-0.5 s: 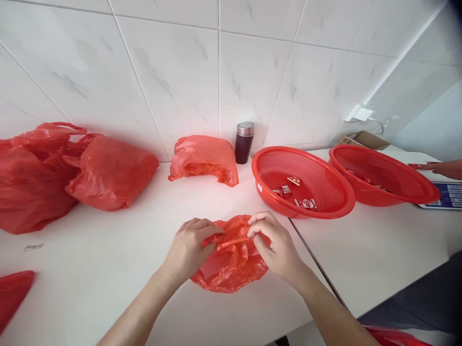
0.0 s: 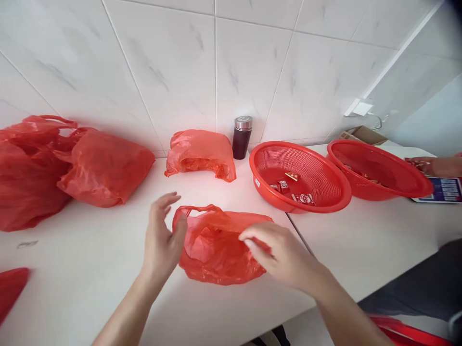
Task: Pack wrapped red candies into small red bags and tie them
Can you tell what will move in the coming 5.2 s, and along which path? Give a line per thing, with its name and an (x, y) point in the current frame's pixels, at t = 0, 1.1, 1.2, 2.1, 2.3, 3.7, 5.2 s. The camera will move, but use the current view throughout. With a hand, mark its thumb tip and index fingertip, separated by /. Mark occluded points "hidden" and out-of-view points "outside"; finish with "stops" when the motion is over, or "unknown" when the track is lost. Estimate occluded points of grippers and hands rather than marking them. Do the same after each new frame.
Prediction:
small red plastic bag: (222, 247) (240, 249) (244, 254) (245, 258) (246, 260) (232, 247) (225, 251)
handful of wrapped red candies: (280, 186) (280, 186) (280, 186) (262, 166) (240, 218) (233, 235) (233, 235)
handful of wrapped red candies: (304, 198) (304, 198) (304, 198) (304, 198) (304, 198) hidden (238, 244)
left hand: (186, 217)/(185, 206) (209, 239)/(215, 215) (210, 240)/(216, 216) (209, 244)/(217, 232) (208, 243)/(212, 223) (200, 240)/(199, 213) unknown
right hand: (253, 243)/(243, 244) (268, 190)/(262, 178) (264, 188)/(260, 173) (260, 176)/(255, 171) (243, 227)/(233, 216) unknown

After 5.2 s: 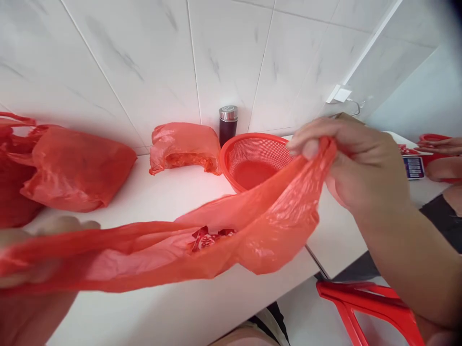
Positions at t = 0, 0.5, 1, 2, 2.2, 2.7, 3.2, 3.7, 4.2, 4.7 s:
small red plastic bag: (209, 242) (178, 255) (177, 222) (180, 221) (181, 223) (189, 218) (186, 213) (188, 208) (195, 205) (146, 224)
right hand: (289, 162)/(273, 166) (224, 152)/(210, 154) (166, 169)/(162, 166) (199, 175)/(196, 187) (207, 178)/(202, 186) (207, 187)/(204, 188) (208, 187)/(208, 188) (221, 179)/(219, 178) (224, 175)/(219, 178) (213, 179)/(216, 181)

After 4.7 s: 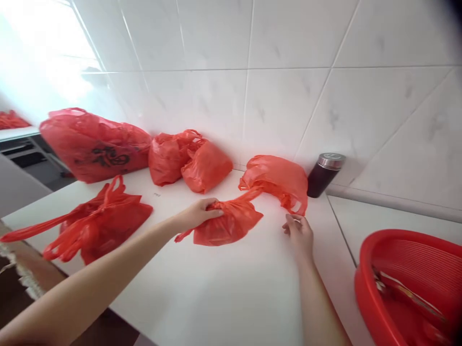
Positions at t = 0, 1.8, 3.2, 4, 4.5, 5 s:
small red plastic bag: hidden (270, 199) (261, 239) (258, 278) (245, 288) (273, 318)
pale red plastic bag bundle: (276, 180) (278, 183) (260, 191) stops
left hand: (224, 211)/(220, 215) (284, 207)/(281, 205) (226, 229)/(224, 217) (252, 242)/(254, 243) (232, 224)/(232, 219) (257, 303)/(263, 310)
right hand: (288, 216)/(289, 219) (305, 215)/(303, 214) (316, 252)/(308, 248) (289, 286)/(281, 274) (310, 319)/(290, 291) outside

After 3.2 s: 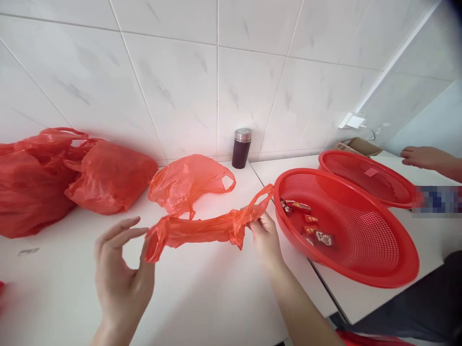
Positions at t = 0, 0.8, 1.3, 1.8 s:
small red plastic bag: (202, 230) (207, 267) (199, 284) (234, 285)
left hand: (160, 241)/(152, 230) (195, 238)/(198, 237) (167, 232)/(167, 226) (220, 284)/(226, 285)
right hand: (247, 214)/(242, 214) (231, 256)/(222, 252) (254, 266)/(237, 257) (261, 296)/(256, 306)

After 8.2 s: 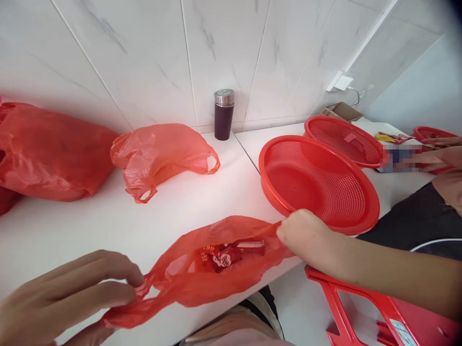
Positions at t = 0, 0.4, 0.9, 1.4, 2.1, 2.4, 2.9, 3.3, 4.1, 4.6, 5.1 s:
small red plastic bag: (217, 261) (155, 265) (145, 219) (158, 219) (166, 208) (182, 210) (181, 213) (192, 221) (196, 215) (194, 212) (196, 211)
right hand: (303, 237)/(294, 247) (276, 176)/(275, 174) (264, 112)/(266, 105) (87, 133)/(43, 127) (170, 158)/(152, 153) (174, 175)/(160, 174) (225, 158)/(223, 160) (201, 181)/(196, 182) (229, 172)/(222, 179) (238, 160)/(226, 175) (224, 170)/(213, 170)

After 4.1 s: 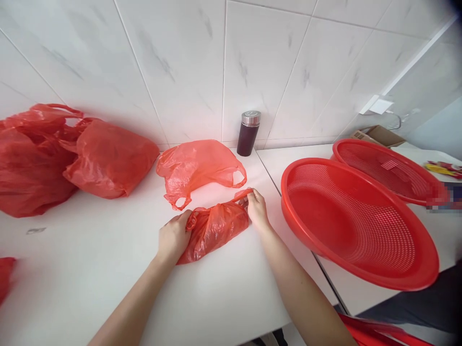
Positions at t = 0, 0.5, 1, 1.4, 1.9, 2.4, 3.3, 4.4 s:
small red plastic bag: (213, 229) (213, 226) (217, 227) (217, 225) (220, 228) (219, 229) (223, 226) (31, 326)
left hand: (185, 226)/(191, 224) (176, 228)/(178, 235) (219, 217)/(216, 210) (208, 216)/(216, 211) (209, 227)/(205, 231) (202, 230)/(191, 244) (223, 220)/(218, 219) (45, 298)/(46, 304)
right hand: (250, 189)/(242, 196) (262, 180)/(248, 193) (249, 190)/(237, 189) (229, 200)/(228, 209) (242, 197)/(235, 198) (242, 191)/(237, 192) (238, 197)/(234, 196) (216, 216)/(219, 219)

